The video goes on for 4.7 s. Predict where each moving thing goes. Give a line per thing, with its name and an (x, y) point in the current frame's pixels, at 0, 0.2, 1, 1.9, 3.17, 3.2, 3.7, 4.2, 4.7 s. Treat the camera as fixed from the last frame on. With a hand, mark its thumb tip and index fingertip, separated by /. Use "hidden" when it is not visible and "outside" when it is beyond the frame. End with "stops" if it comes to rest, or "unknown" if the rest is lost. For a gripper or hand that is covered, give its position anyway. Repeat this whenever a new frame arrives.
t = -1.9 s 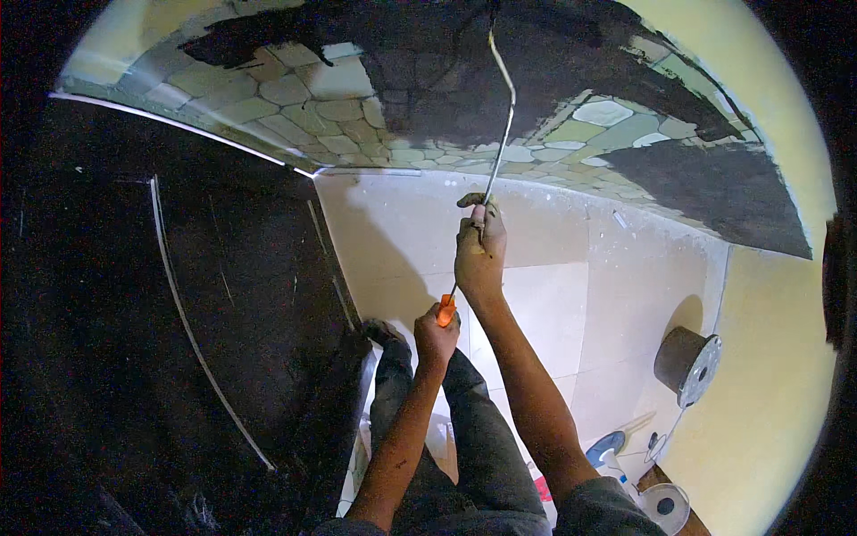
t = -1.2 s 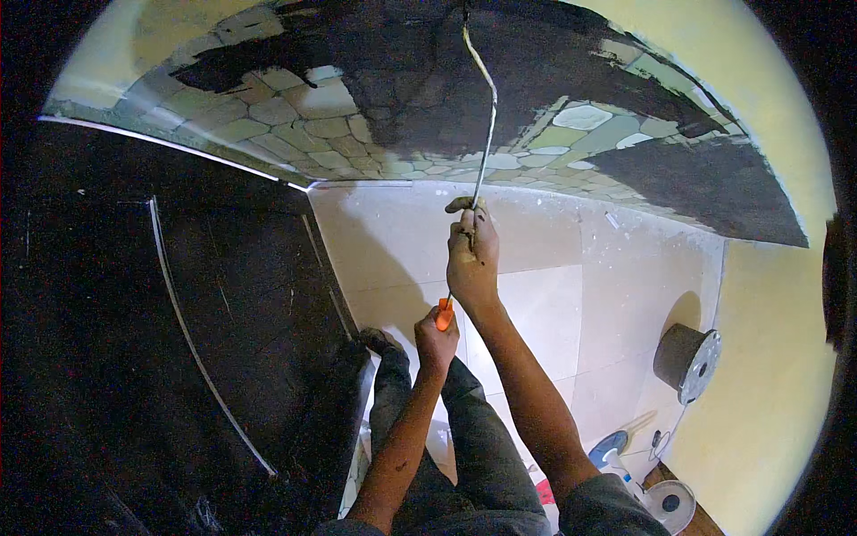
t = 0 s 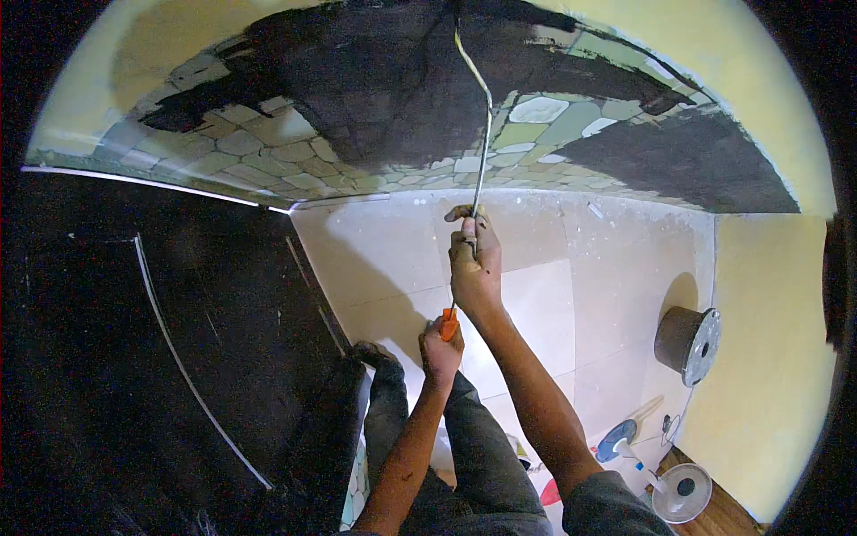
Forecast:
paint roller with orange handle: (482, 172) (476, 175) (464, 187) (449, 210) (437, 237) (438, 237) (440, 239) (438, 247) (448, 281)
left hand: (455, 325)/(452, 329) (455, 325)/(452, 330) (457, 334)/(454, 333) (447, 329)/(443, 328) (436, 339)/(434, 347) (437, 338)/(435, 346) (445, 349)/(444, 354) (446, 344)/(443, 352) (462, 391)/(451, 373)
right hand: (465, 218)/(452, 223) (463, 224)/(449, 229) (456, 234)/(446, 239) (444, 240)/(436, 243) (431, 260)/(424, 259) (433, 258)/(426, 257) (437, 256)/(430, 258) (432, 272)/(431, 270) (452, 347)/(451, 323)

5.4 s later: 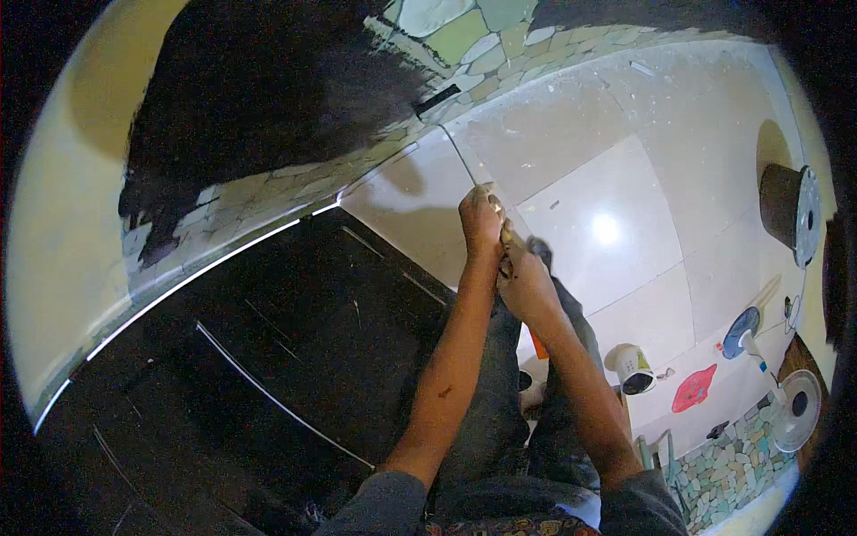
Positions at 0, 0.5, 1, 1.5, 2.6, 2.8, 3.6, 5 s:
paint roller with orange handle: (479, 192) (482, 190) (482, 194) (496, 215) (506, 198) (501, 184) (511, 213) (537, 205)
left hand: (485, 179)/(498, 182) (481, 184)/(490, 204) (477, 186)/(486, 212) (478, 164)/(490, 176) (487, 168)/(492, 163) (490, 168)/(491, 165) (528, 227)/(526, 213) (547, 216)/(540, 192)
right hand: (505, 269)/(508, 257) (515, 287)/(521, 257) (509, 302)/(516, 259) (503, 286)/(509, 249) (525, 273)/(522, 262) (515, 260)/(516, 248) (549, 373)/(542, 333) (580, 368)/(580, 299)

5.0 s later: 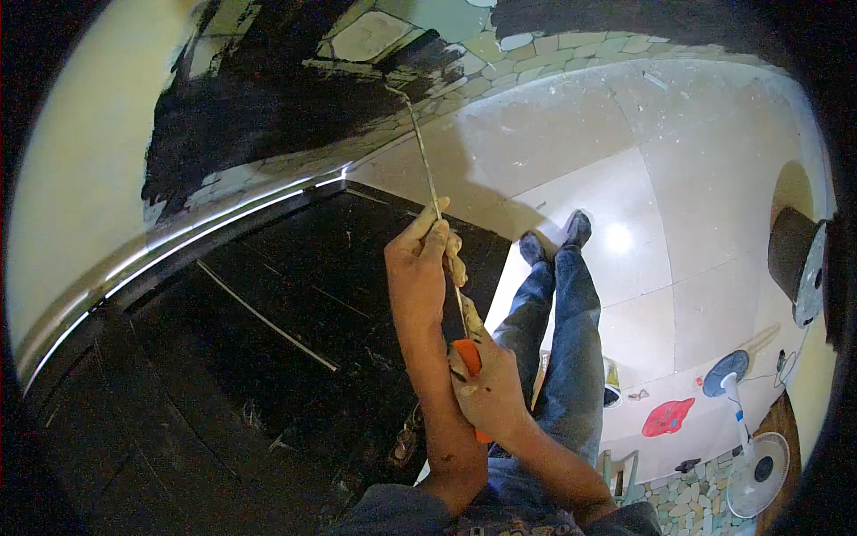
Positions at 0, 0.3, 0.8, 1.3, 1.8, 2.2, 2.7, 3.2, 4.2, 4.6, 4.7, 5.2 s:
paint roller with orange handle: (438, 214) (453, 212) (534, 252) (629, 374) (610, 501) outside outside (489, 529) (519, 509) stops
left hand: (445, 225)/(448, 203) (461, 218)/(464, 198) (494, 248)/(497, 238) (439, 307)/(431, 309) (460, 357)/(454, 352) (583, 322)/(577, 313) (556, 498)/(558, 486) (478, 528)/(490, 528) (502, 515)/(513, 506) (504, 508)/(513, 502) stops
right hand: (460, 360)/(470, 300) (469, 344)/(479, 296) (543, 362)/(546, 337) (589, 432)/(610, 408) (560, 513)/(564, 504) outside outside (473, 528)/(472, 525) (513, 507)/(517, 502) (512, 506)/(515, 501) (512, 506)/(515, 501) (518, 503)/(520, 496)

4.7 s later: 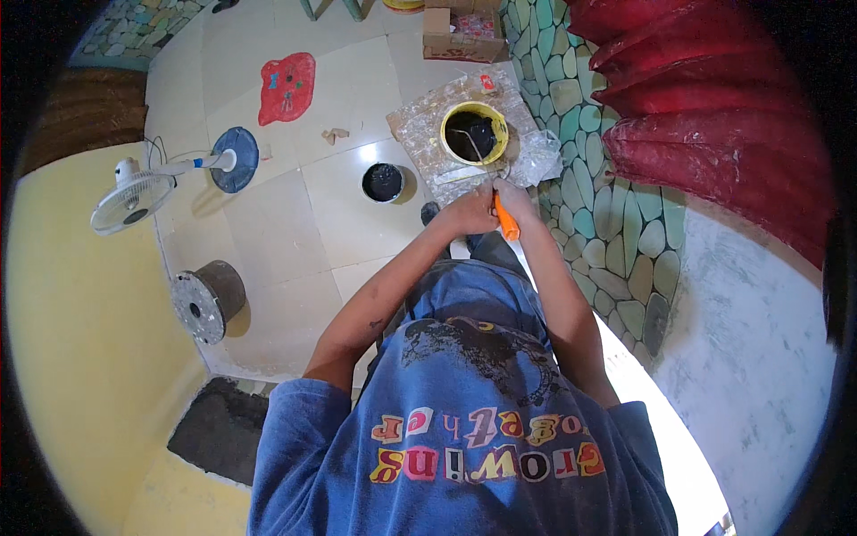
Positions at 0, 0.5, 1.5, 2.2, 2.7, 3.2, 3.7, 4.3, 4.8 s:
paint roller with orange handle: (486, 172) (482, 179) (511, 204) (512, 205) (523, 206) (519, 202) (520, 200) stops
left hand: (503, 218)/(492, 191) (501, 229)/(483, 194) (465, 240)/(465, 213) (472, 239)/(470, 213) (430, 241)/(428, 227) (380, 285)/(378, 279) (392, 287)/(390, 280) (398, 296)/(396, 290) (404, 307)/(403, 301)
right hand: (494, 183)/(489, 194) (483, 190)/(479, 201) (522, 245)/(525, 249) (528, 252)/(519, 235) (559, 276)/(564, 265) (557, 270)/(556, 255) (562, 264)/(559, 253) stops

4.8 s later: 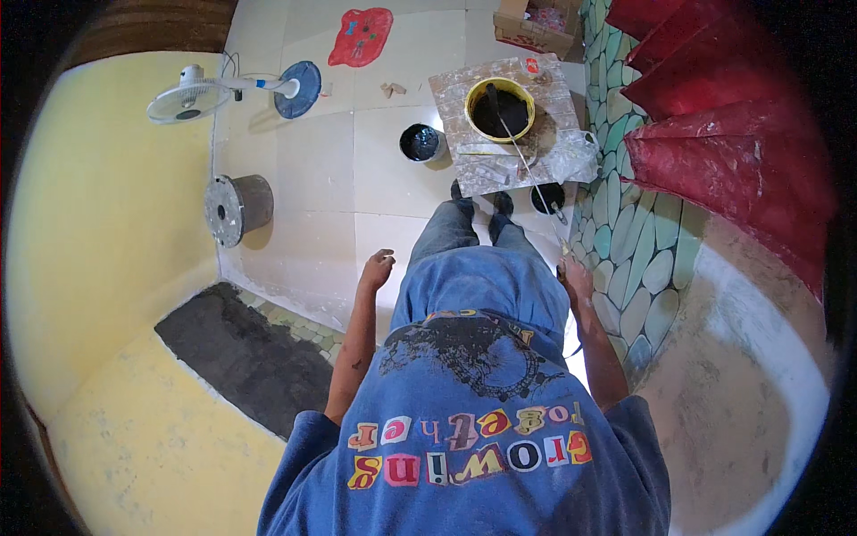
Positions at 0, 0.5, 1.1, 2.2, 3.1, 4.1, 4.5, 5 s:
paint roller with orange handle: (534, 185) (549, 185) (554, 178) (344, 184) (323, 401) (378, 445) (390, 426) (392, 397)
dark wooden door: hidden hidden (398, 499) (426, 530) (511, 527) outside stops
left hand: (389, 258)/(393, 253) (403, 323)/(397, 323) (465, 370)/(464, 369) (415, 382)/(416, 385) (434, 379)/(443, 378) (374, 448)/(374, 439) (392, 416)/(390, 417) (456, 438)/(468, 432)
right hand: (562, 265)/(564, 255) (574, 261)/(577, 252) (587, 252)/(591, 235) (457, 220)/(455, 209) (326, 371)/(325, 371) (382, 438)/(384, 436) (391, 425)/(395, 422) (396, 392)/(399, 389)

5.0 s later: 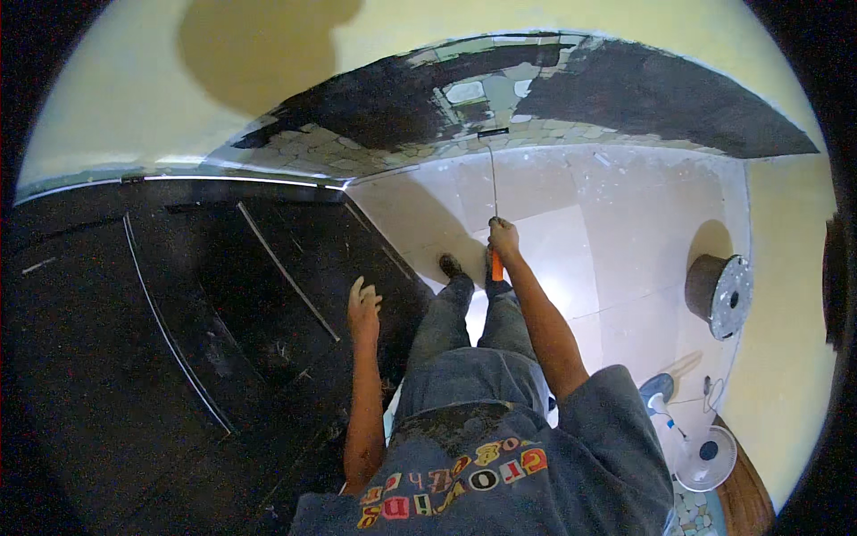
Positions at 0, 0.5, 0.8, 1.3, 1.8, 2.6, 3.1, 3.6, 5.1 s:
paint roller with orange handle: (495, 201) (507, 188) (504, 191) (510, 180) (525, 192) (537, 188) (550, 181) (554, 177) (567, 179)
left hand: (372, 287)/(365, 278) (372, 329)/(365, 321) (368, 330)/(364, 323) (372, 322)/(368, 314) (380, 308)/(376, 301) (388, 305)/(383, 298) (390, 304)/(386, 297) (391, 298)/(386, 291) (398, 284)/(394, 277)
right hand: (492, 221)/(489, 230) (498, 205)/(502, 206) (497, 226)/(501, 223) (499, 199)/(505, 195) (521, 239)/(526, 221) (536, 238)/(538, 217) (551, 233)/(553, 211) (554, 228)/(553, 213) (565, 238)/(563, 214)

